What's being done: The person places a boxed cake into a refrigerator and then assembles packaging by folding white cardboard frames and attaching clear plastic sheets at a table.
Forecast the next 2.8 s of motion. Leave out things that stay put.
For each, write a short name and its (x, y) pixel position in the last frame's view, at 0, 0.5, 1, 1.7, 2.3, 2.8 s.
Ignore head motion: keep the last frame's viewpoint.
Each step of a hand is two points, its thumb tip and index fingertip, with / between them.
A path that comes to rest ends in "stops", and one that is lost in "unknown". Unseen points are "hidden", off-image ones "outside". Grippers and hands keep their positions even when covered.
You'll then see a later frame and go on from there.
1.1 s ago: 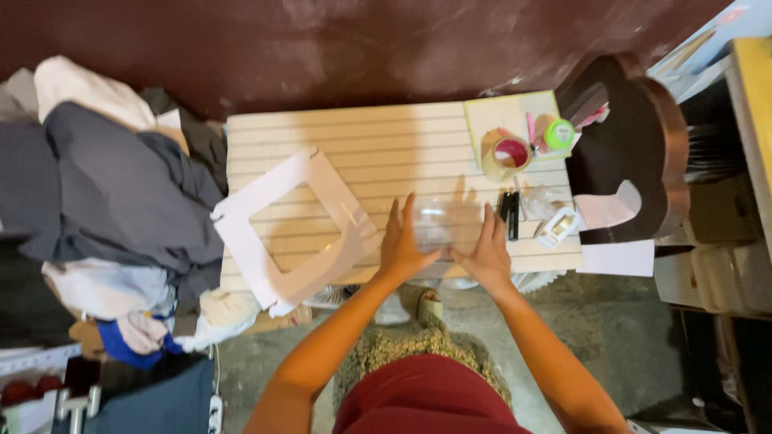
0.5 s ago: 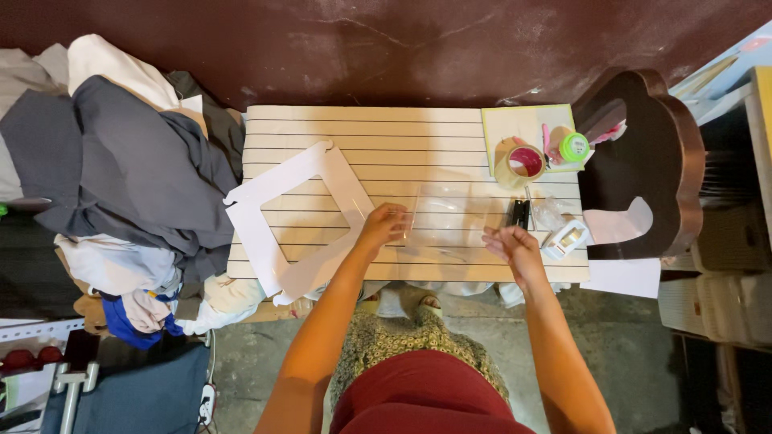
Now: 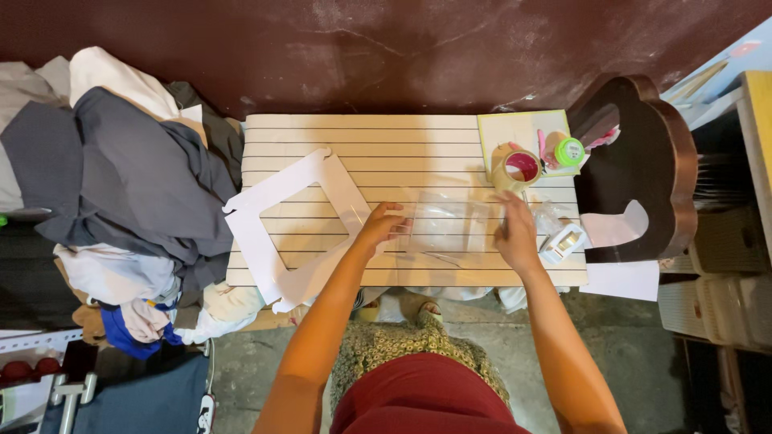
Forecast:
clear plastic sheet: (449, 228) (455, 225) (442, 209) (452, 203) stops
left hand: (402, 217)/(402, 209) (408, 216)/(406, 213) (417, 190)/(418, 175) (412, 244)/(408, 209) (438, 308)/(447, 297) (444, 320)/(449, 272)
right hand: (498, 228)/(499, 203) (489, 188)/(502, 181) (459, 238)/(463, 221) (437, 270)/(440, 242) (511, 323)/(510, 311) outside/(533, 433)

